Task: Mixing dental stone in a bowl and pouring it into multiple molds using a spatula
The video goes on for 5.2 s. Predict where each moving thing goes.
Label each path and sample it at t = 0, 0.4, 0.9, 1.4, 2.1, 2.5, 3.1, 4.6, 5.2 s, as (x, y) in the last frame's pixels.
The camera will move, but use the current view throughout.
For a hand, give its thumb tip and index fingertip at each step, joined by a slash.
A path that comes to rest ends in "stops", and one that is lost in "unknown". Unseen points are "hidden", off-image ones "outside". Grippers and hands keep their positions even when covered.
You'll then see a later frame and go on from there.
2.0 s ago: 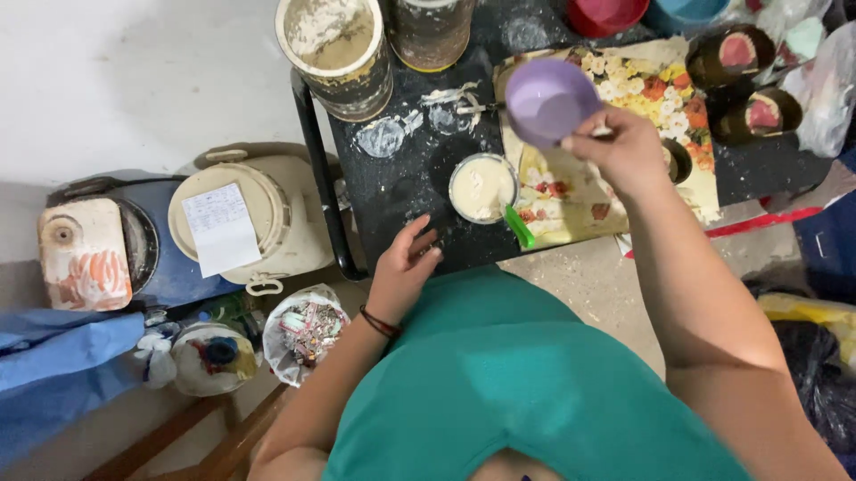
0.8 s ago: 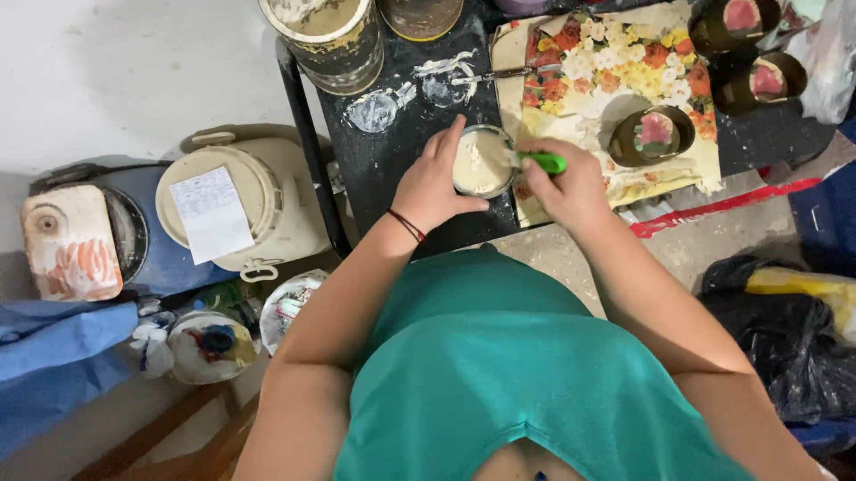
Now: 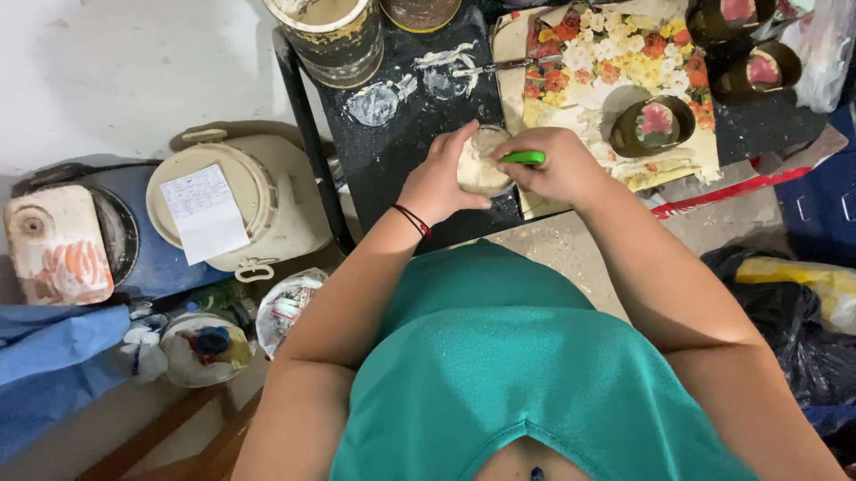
gray mixing bowl: (486, 160) (485, 162) (487, 163) (488, 161) (487, 163) (488, 163) (488, 161) (473, 171) (466, 164)
green spatula: (516, 159) (510, 153) (504, 165) (509, 167) (516, 147) (499, 173) (493, 166) hidden hidden
left hand: (491, 206)/(476, 123) (492, 204)/(475, 125) (495, 204)/(478, 129) (496, 203)/(478, 126) (495, 201)/(479, 133) (496, 202)/(479, 132) (496, 201)/(479, 131) (434, 144)/(470, 131) (427, 141)/(454, 115)
right hand: (501, 171)/(495, 158) (494, 163)/(488, 154) (488, 174)/(480, 166) (492, 178)/(488, 171) (499, 153)/(488, 146) (473, 185)/(470, 170) (477, 176)/(467, 168) (517, 115)/(505, 120) (495, 150)/(507, 157)

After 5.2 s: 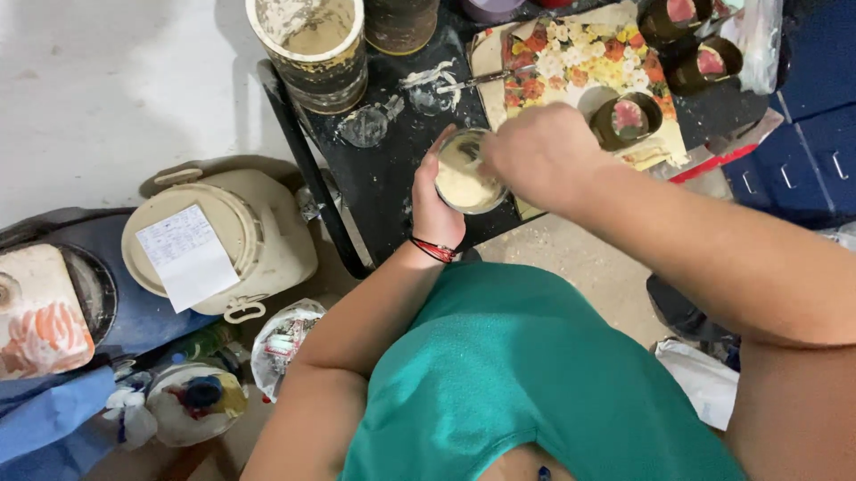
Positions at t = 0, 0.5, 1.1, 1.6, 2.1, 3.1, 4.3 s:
gray mixing bowl: (469, 171) (473, 175) (485, 166) (515, 145) (552, 143) (527, 130) (571, 119)
left hand: (433, 153)/(452, 126) (435, 158)/(455, 131) (441, 151)/(463, 127) (480, 134)/(493, 118) (518, 124)/(527, 107) (493, 110)/(508, 97) (536, 105)/(545, 89)
right hand: (502, 153)/(513, 159) (507, 152)/(524, 168) (555, 150)/(564, 165) (587, 144)/(586, 158) (620, 93)/(631, 114) (588, 106)/(594, 127) (656, 95)/(673, 100)

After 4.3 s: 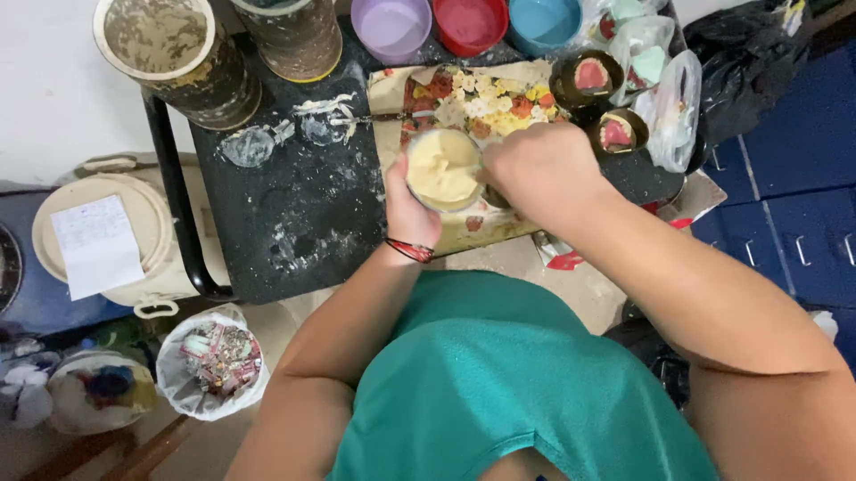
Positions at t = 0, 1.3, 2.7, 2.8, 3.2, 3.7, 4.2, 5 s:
gray mixing bowl: (445, 170) (447, 186) (442, 162) (450, 160) (461, 175) (461, 175) (476, 182) (486, 180)
green spatula: hidden (532, 204) (465, 188) (459, 170) (469, 164) (481, 196) (488, 182) (499, 159)
left hand: (403, 152)/(424, 136) (402, 162)/(423, 152) (406, 149)/(401, 130) (414, 147)/(419, 120) (423, 156)/(436, 135) (418, 155)/(434, 136) (434, 166)/(452, 145) (445, 157)/(462, 143)
right hand: (495, 161)/(509, 170) (563, 203)/(564, 208) (482, 195)/(503, 198) (477, 170)/(496, 180) (497, 167)/(516, 180) (517, 187)/(516, 202) (548, 169)/(549, 196) (547, 172)/(552, 190)

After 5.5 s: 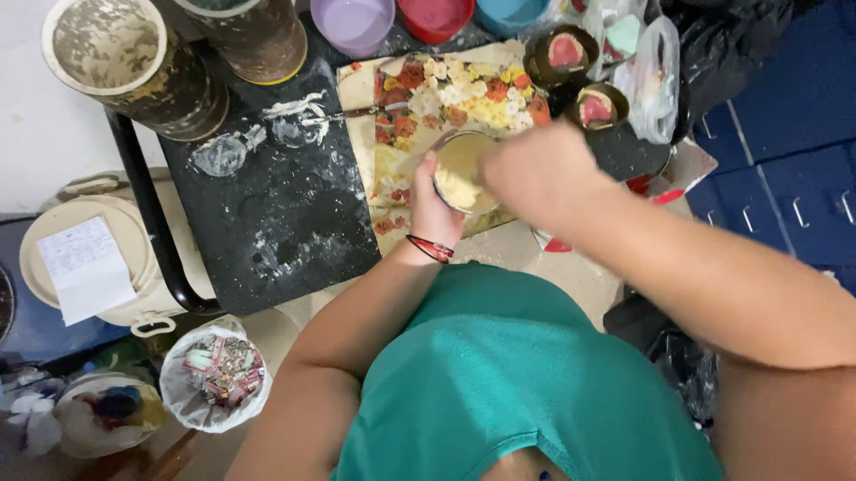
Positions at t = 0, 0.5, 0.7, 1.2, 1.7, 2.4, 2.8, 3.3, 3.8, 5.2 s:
gray mixing bowl: (468, 171) (466, 169) (467, 167) (473, 170) (470, 163) (473, 162) (481, 165) (479, 166) (468, 168) (453, 154)
green spatula: (476, 169) (479, 191) (481, 179) (487, 145) (497, 152) (511, 162) (520, 166) (521, 167) (556, 145) (495, 162)
left hand: (431, 154)/(442, 140) (428, 148)/(443, 135) (428, 147)/(448, 136) (436, 151)/(453, 137) (430, 140)/(448, 128) (435, 140)/(449, 125) (435, 136)/(460, 122) (436, 131)/(460, 120) (423, 132)/(460, 128) (427, 137)/(422, 122)
right hand: (512, 169)/(520, 190) (521, 176)/(520, 196) (541, 152)/(542, 176) (521, 137)/(529, 150) (510, 166)/(527, 185) (535, 162)/(544, 175) (538, 176)/(530, 162) (550, 185)/(546, 192) (578, 172)/(570, 163) (513, 177)/(530, 186)

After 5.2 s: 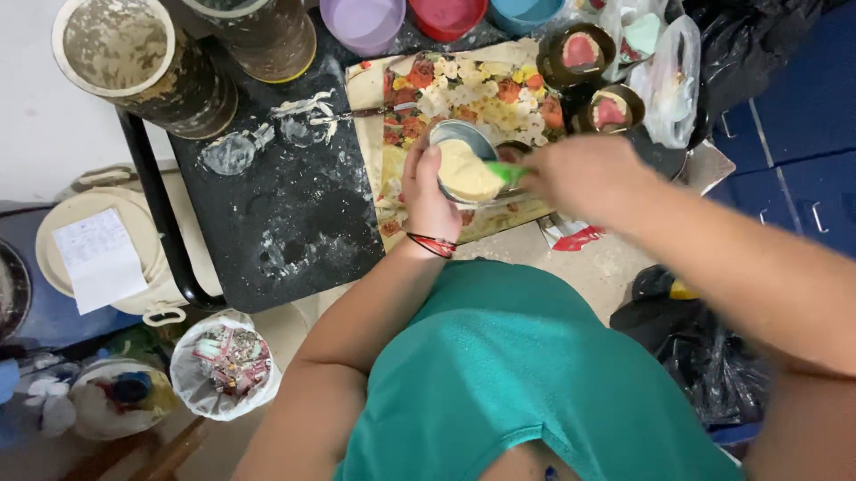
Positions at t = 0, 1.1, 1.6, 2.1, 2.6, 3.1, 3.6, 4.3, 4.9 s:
gray mixing bowl: (463, 162) (479, 150) (433, 152) (467, 158) (466, 144) (428, 144) (466, 147) (477, 136) (443, 138)
green spatula: (506, 172) (512, 164) (539, 165) (520, 149) (489, 181) (536, 165) (534, 153) (501, 182) (538, 162)
left hand: (437, 145)/(432, 127) (426, 137)/(447, 116) (382, 139)/(409, 126) (432, 129)/(450, 117) (423, 129)/(439, 115) (378, 133)/(407, 120) (429, 120)/(449, 102) (430, 128)/(447, 107) (390, 131)/(407, 111)
right hand: (524, 188)/(540, 197) (526, 172)/(525, 187) (558, 179)/(560, 163) (547, 158)/(548, 142) (505, 186)/(514, 203) (550, 172)/(552, 162) (546, 163)/(542, 147) (518, 192)/(511, 199) (559, 174)/(556, 160)

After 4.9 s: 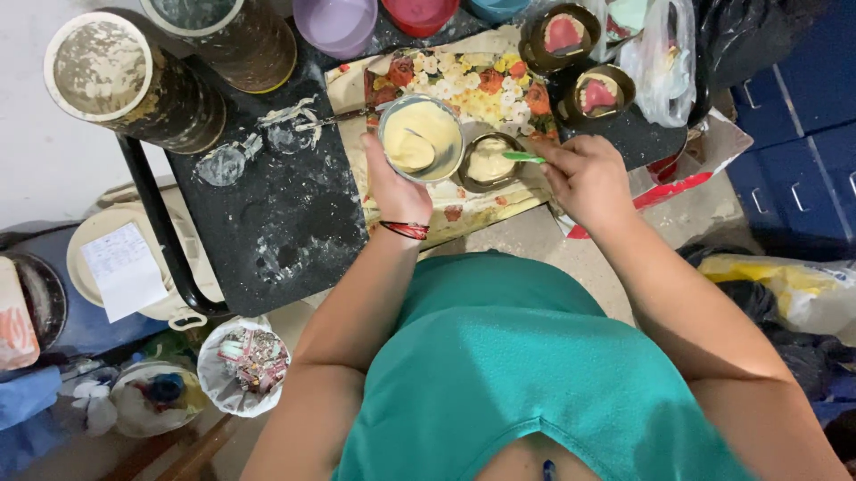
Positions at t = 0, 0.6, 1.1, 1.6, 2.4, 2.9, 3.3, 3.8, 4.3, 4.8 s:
gray mixing bowl: (421, 139) (458, 150) (449, 129) (403, 131) (440, 141) (439, 149) (446, 139) (434, 138) (425, 142) (387, 167)
green spatula: (520, 156) (476, 126) (472, 181) (513, 153) (512, 149) (516, 163) (482, 136) (483, 177) (519, 148) (473, 157)
left hand: (365, 136)/(385, 114) (433, 137)/(429, 113) (408, 133)/(421, 100) (346, 124)/(370, 105) (399, 116)/(426, 105) (410, 124)/(420, 102) (444, 124)/(428, 91) (413, 161)/(414, 95) (389, 121)/(399, 109) (341, 155)/(361, 136)
right hand: (543, 167)/(539, 153) (521, 139)/(500, 116) (486, 191)/(475, 204) (544, 158)/(533, 145) (549, 155)/(531, 146) (550, 182)/(546, 172) (527, 166)/(522, 152) (513, 202)/(497, 193) (541, 156)/(527, 138) (521, 162)/(500, 150)

